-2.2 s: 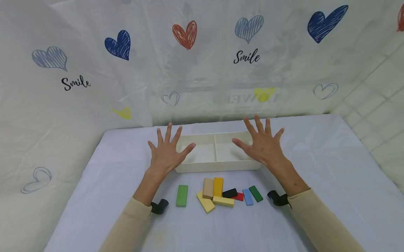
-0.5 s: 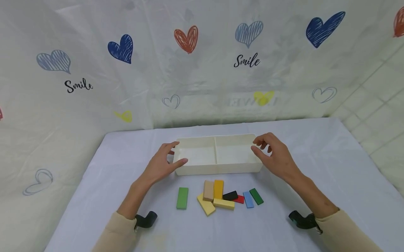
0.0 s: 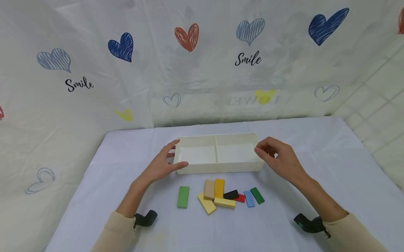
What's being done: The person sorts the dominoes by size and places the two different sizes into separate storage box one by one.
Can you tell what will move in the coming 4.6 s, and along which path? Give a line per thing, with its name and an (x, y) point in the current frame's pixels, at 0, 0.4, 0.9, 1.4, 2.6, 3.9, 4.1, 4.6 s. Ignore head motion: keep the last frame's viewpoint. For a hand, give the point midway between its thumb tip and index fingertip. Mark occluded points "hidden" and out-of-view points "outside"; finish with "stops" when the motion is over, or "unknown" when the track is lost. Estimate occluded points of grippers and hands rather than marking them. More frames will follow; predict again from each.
small dark green domino: (258, 195) (258, 195) (258, 195) (258, 195) (258, 195) (255, 194) (253, 190) (253, 184)
right hand: (262, 151) (261, 158) (257, 166) (256, 175) (256, 190) (256, 195) (256, 193) (255, 188)

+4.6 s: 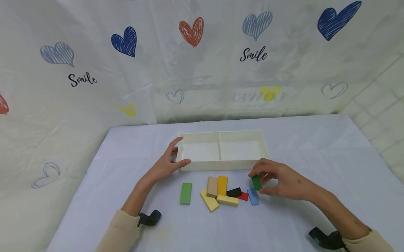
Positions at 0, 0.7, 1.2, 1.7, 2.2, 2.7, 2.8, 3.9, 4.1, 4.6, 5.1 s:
small dark green domino: (257, 183) (256, 170) (257, 163) (257, 154) (257, 143) (255, 140) (255, 140) (255, 146) stops
right hand: (260, 186) (259, 173) (261, 166) (261, 157) (262, 148) (260, 145) (260, 145) (260, 138) (261, 138) (261, 141) (258, 148)

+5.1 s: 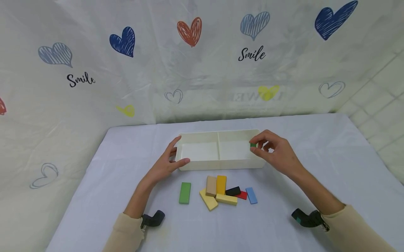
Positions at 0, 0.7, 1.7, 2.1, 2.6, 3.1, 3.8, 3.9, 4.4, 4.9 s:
right hand: (256, 147) (254, 156) (250, 172) (248, 177) (248, 184) (249, 189) (251, 197) (251, 198) (251, 199) (250, 188)

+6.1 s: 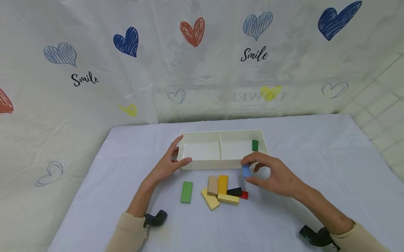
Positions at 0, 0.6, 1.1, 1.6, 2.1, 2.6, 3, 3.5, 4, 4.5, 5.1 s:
small blue domino: (246, 171) (246, 165) (250, 155) (254, 149) (259, 147) (259, 148) (260, 149) (262, 151) (256, 155) stops
right hand: (249, 173) (250, 168) (253, 158) (258, 151) (263, 149) (264, 149) (265, 150) (265, 153) (266, 152) (265, 153) (259, 159)

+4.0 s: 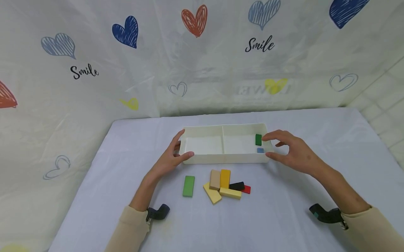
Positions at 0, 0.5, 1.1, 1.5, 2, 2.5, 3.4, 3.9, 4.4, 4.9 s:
small black domino: (237, 186) (237, 186) (237, 186) (237, 186) (237, 186) (237, 186) (236, 186) (238, 184) (240, 179) (240, 172)
right hand: (270, 148) (269, 148) (263, 155) (259, 159) (254, 170) (251, 179) (248, 189) (248, 186) (250, 182) (250, 175)

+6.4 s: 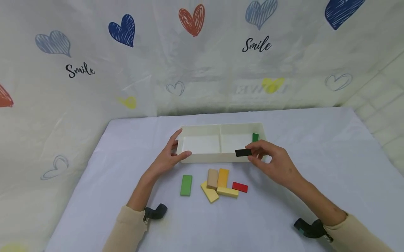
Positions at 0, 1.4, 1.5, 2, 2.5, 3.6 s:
small black domino: (243, 153) (245, 141) (244, 140) (243, 140) (239, 140) (231, 152)
right hand: (253, 154) (254, 142) (254, 142) (252, 141) (248, 141) (247, 143)

